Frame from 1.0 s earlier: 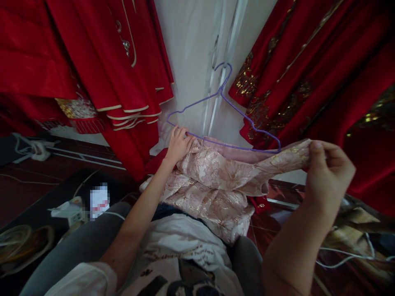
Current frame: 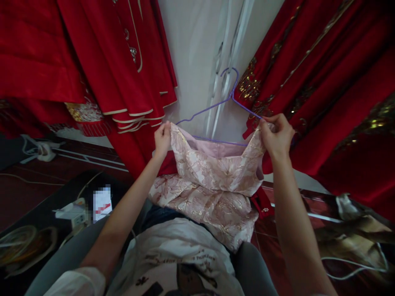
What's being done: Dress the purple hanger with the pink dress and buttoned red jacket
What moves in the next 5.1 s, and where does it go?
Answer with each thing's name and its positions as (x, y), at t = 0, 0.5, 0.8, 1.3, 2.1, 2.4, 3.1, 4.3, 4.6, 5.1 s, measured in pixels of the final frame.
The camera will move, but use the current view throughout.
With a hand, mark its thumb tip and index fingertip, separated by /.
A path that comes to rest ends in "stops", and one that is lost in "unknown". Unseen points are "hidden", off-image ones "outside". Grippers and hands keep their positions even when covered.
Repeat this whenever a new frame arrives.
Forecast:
purple wire hanger: (231, 98) (232, 99) (232, 99) (231, 98) (231, 98) (231, 99) (232, 98) (229, 96) (226, 102) (223, 101)
pink brocade dress: (213, 187) (214, 187) (215, 189) (213, 187) (213, 186) (212, 186) (213, 187) (218, 189) (221, 190) (218, 188)
red jacket with ornate buttons: (168, 166) (168, 166) (168, 166) (168, 166) (168, 166) (168, 166) (167, 166) (206, 131) (214, 134) (215, 129)
left hand: (170, 124)/(172, 134) (167, 124)/(170, 132) (185, 112)/(183, 122) (188, 143)/(182, 146) (174, 156)/(175, 156) (174, 162)/(178, 153) (179, 149)/(177, 151) (215, 88)/(211, 96) (215, 121)/(211, 119) (207, 122)/(203, 122)
right hand: (263, 122)/(263, 122) (265, 121)/(265, 124) (263, 123)/(263, 125) (262, 123)/(262, 126) (261, 124)/(261, 126) (260, 124)/(260, 126) (259, 120)/(262, 126) (260, 120)/(261, 125) (249, 120)/(251, 130) (236, 141)/(234, 138)

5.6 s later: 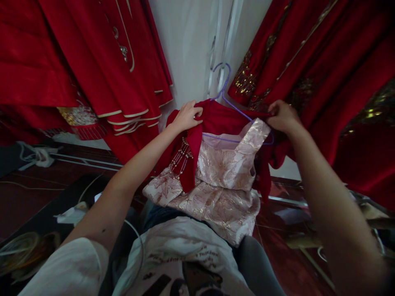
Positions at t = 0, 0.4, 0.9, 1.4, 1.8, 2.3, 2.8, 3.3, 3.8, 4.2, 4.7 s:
pink brocade dress: (216, 185) (218, 188) (212, 198) (207, 208) stops
red jacket with ornate buttons: (213, 123) (219, 124) (212, 141) (213, 148) (214, 153) stops
left hand: (201, 121)/(199, 118) (201, 121)/(200, 119) (206, 125)/(202, 122) (208, 141)/(210, 135) (208, 140)/(204, 137) (208, 142)/(210, 139) (209, 141)/(210, 138) (210, 143)/(212, 140) (213, 141)/(212, 141) (213, 142)/(213, 143) (209, 147)/(212, 149)
right hand: (269, 121)/(268, 112) (297, 135)/(298, 125) (220, 145)/(217, 138) (218, 144)/(216, 135) (218, 142)/(217, 137) (214, 137)/(217, 133) (219, 139)/(217, 135) (217, 140)/(216, 136) (218, 137)/(215, 130) (216, 139)/(215, 130) (219, 150)/(225, 138)

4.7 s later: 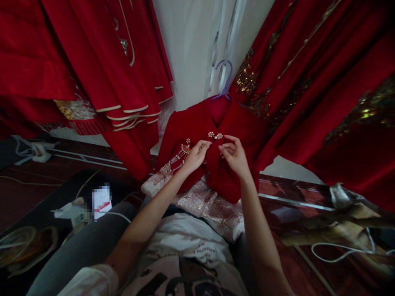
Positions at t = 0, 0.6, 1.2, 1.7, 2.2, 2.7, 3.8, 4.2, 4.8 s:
left hand: (209, 145)/(213, 147) (204, 155)/(202, 154) (194, 151)/(189, 146) (193, 149)/(191, 145) (191, 152)/(190, 145) (190, 170)/(191, 160) (190, 164)/(189, 160) (190, 164)/(190, 161) (196, 162)/(196, 161)
right hand: (220, 148)/(225, 136) (199, 164)/(206, 154) (201, 150)/(202, 144) (196, 147)/(196, 141) (199, 149)/(197, 145) (204, 171)/(206, 164) (195, 160)/(194, 156) (195, 160)/(193, 157) (200, 158)/(197, 155)

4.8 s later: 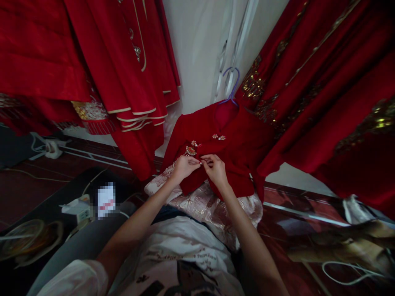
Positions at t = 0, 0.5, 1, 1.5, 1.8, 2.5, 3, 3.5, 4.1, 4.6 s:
left hand: (200, 165)/(200, 164) (193, 165)/(193, 162) (197, 167)/(195, 164) (197, 168)/(195, 166) (200, 167)/(196, 166) (197, 148)/(197, 148) (197, 146)/(197, 148) (218, 140)/(219, 137) (223, 140)/(224, 139) (225, 138)/(225, 138)
right hand: (204, 161)/(201, 158) (223, 154)/(220, 153) (207, 166)/(202, 163) (202, 169)/(200, 163) (202, 169)/(200, 164) (209, 174)/(207, 169) (206, 175)/(205, 171) (226, 182)/(222, 177) (232, 187)/(227, 181) (233, 188)/(226, 179)

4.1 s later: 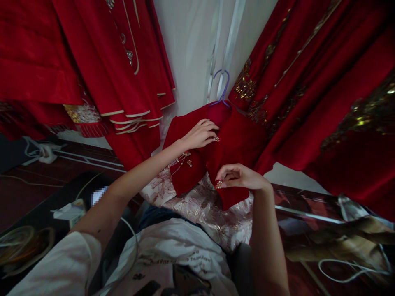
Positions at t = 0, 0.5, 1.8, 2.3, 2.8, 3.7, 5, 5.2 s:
pink brocade dress: (206, 204) (206, 204) (206, 204) (206, 204) (206, 204) (209, 188) (217, 196) (215, 199)
red jacket with ornate buttons: (215, 152) (215, 153) (210, 155) (211, 126) (216, 129) (160, 166) stops
left hand: (215, 141)/(217, 140) (217, 139)/(218, 139) (209, 134)/(213, 125) (171, 119)/(171, 109) unknown
right hand: (224, 188)/(219, 181) (224, 188)/(217, 180) (222, 135)/(216, 132) (237, 130)/(254, 125) (268, 119)/(270, 132) (263, 144)/(260, 143) (275, 152)/(271, 155) (284, 153)/(283, 154)

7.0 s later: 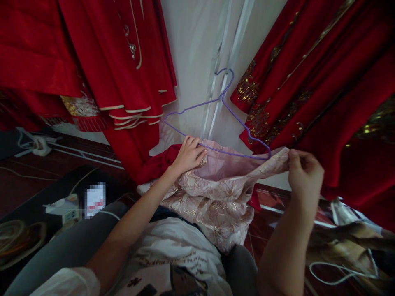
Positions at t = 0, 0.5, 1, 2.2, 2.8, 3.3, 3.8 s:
pink brocade dress: (213, 197) (212, 194) (206, 188) (207, 187) (208, 188) (210, 186) (215, 189)
red jacket with ornate buttons: (159, 164) (159, 164) (159, 164) (158, 169) (157, 166) (154, 145) (185, 142)
left hand: (207, 153)/(205, 153) (218, 147)/(219, 151) (161, 126)/(163, 134) (175, 159)/(179, 151) (175, 150)/(172, 149) (175, 104)/(173, 106) (223, 121)/(218, 124)
right hand: (291, 152)/(288, 151) (259, 127)/(259, 130) (264, 125)/(266, 130) (257, 127)/(262, 132) (257, 127)/(261, 133) (256, 126)/(260, 130) (255, 129)/(257, 131)

